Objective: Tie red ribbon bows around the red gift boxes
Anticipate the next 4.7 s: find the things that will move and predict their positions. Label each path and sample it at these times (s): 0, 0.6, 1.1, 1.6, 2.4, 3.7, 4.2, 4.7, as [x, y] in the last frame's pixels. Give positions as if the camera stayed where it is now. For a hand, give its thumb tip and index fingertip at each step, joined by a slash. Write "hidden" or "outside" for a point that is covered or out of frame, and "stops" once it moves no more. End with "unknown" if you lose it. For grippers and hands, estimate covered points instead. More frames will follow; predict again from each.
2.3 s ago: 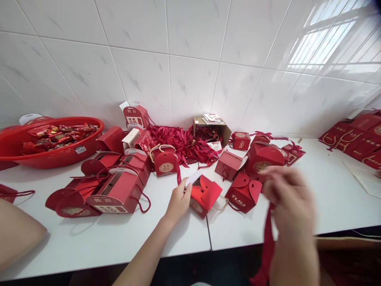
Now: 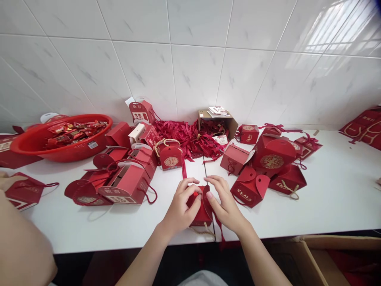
red gift box with beige rope handle: [201, 207] [192, 207] [192, 209] [198, 208] [196, 208] [193, 205] [195, 210] [195, 211]
red satin ribbon: [218, 221] [193, 203] [187, 203] [197, 202] [204, 200] [197, 196] [195, 202] [195, 201]
left hand: [198, 195]/[202, 197] [178, 205]/[175, 182] [180, 207]/[178, 186] [166, 203]/[162, 207] [171, 197]/[166, 198] [186, 201]/[180, 184] [165, 199]/[160, 186] [149, 187]/[147, 185]
right hand: [207, 193]/[203, 183] [195, 201]/[194, 209] [189, 199]/[188, 205] [210, 210]/[213, 198] [238, 195]/[243, 211] [211, 205]/[206, 210] [223, 204]/[223, 201] [243, 188]/[244, 183]

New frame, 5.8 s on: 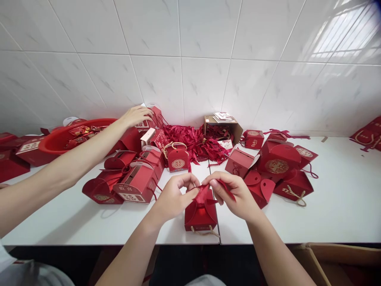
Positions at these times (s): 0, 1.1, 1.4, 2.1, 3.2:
red gift box with beige rope handle: [201, 211] [198, 209] [199, 207] [203, 219] [204, 215]
red satin ribbon: [202, 194] [198, 202] [199, 201] [204, 213] [203, 210]
left hand: [199, 189]/[198, 193] [185, 201]/[181, 199] [181, 197]/[177, 203] [199, 214]/[206, 218] [193, 205]/[190, 216]
right hand: [211, 182]/[201, 187] [216, 204]/[211, 191] [214, 199]/[215, 194] [200, 214]/[202, 219] [221, 208]/[221, 209]

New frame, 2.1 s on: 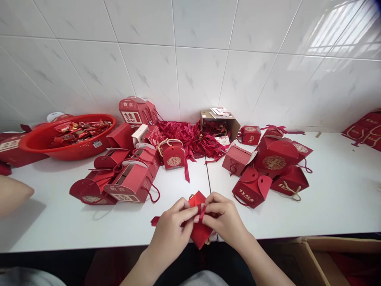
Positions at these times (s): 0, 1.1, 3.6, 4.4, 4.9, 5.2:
red gift box with beige rope handle: [200, 219] [200, 214] [272, 119] stops
red satin ribbon: [201, 213] [200, 210] [267, 113] stops
red gift box with red rope handle: [252, 188] [252, 188] hidden [207, 219] [216, 221] [217, 221]
red satin ribbon: hidden hidden outside [234, 216] [234, 222] [233, 219]
left hand: [195, 214]/[202, 218] [189, 205]/[186, 217] unknown
right hand: [197, 215]/[199, 220] [218, 207]/[218, 209] outside [239, 210]/[241, 223] [237, 217]/[234, 226] [238, 216]/[235, 224]

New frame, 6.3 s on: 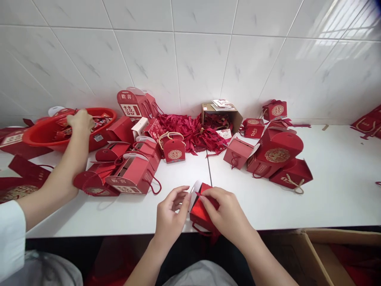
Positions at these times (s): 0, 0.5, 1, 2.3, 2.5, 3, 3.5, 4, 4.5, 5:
left hand: [191, 195]/[190, 190] [193, 195]/[194, 198] [199, 192]/[198, 195] [180, 193]/[174, 203] [174, 191]/[170, 195] [179, 195]/[178, 182] [165, 191]/[163, 193] [173, 173]/[170, 170] [177, 152]/[184, 153] [187, 160]/[194, 160]
right hand: [205, 197]/[200, 202] [199, 196]/[194, 199] [208, 195]/[203, 193] [229, 188]/[233, 187] [231, 189]/[238, 197] [229, 200]/[223, 211] [239, 195]/[237, 191] [248, 175]/[245, 169] [249, 159]/[244, 158] [241, 149]/[235, 152]

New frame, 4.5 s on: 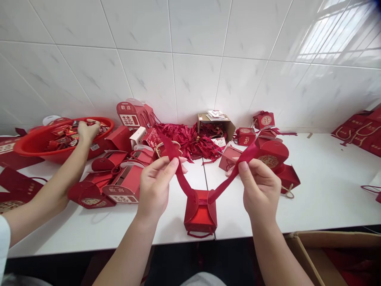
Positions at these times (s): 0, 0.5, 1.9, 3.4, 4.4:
red gift box with red rope handle: [201, 212] [203, 211] [204, 212] [209, 219] [207, 215]
red satin ribbon: [201, 200] [203, 199] [204, 203] [211, 206] [207, 210]
left hand: [177, 160]/[183, 161] [186, 167]/[192, 167] [156, 213]/[154, 212] [201, 210]/[209, 209] [198, 206]/[199, 212]
right hand: [239, 165]/[235, 164] [232, 157]/[227, 160] [260, 199]/[260, 197] [207, 208]/[206, 212] [221, 215]/[220, 218]

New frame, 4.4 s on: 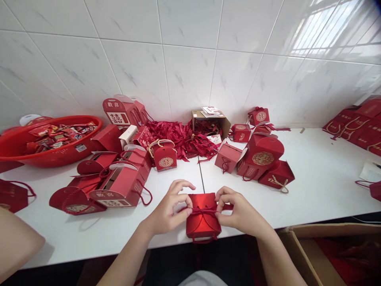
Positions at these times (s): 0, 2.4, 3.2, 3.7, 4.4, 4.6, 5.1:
red gift box with red rope handle: [203, 215] [298, 154] stops
red satin ribbon: [204, 211] [312, 154] stops
pale red gift box with white-lined flaps: [229, 157] [229, 157] [229, 157] [230, 156] [193, 196] [197, 197] [199, 199]
red satin ribbon: hidden [214, 191] [260, 198] [244, 205] [220, 217] [222, 216] [224, 214]
red satin ribbon: hidden [182, 210] [163, 182] stops
left hand: [193, 209]/[195, 214] [135, 239]/[159, 214] [187, 164]/[177, 147] [226, 147]/[222, 145] [190, 192]/[193, 182] [198, 197]/[210, 196] [200, 197]/[213, 196]
right hand: [218, 216]/[216, 220] [244, 173]/[244, 171] [310, 180]/[310, 183] unknown

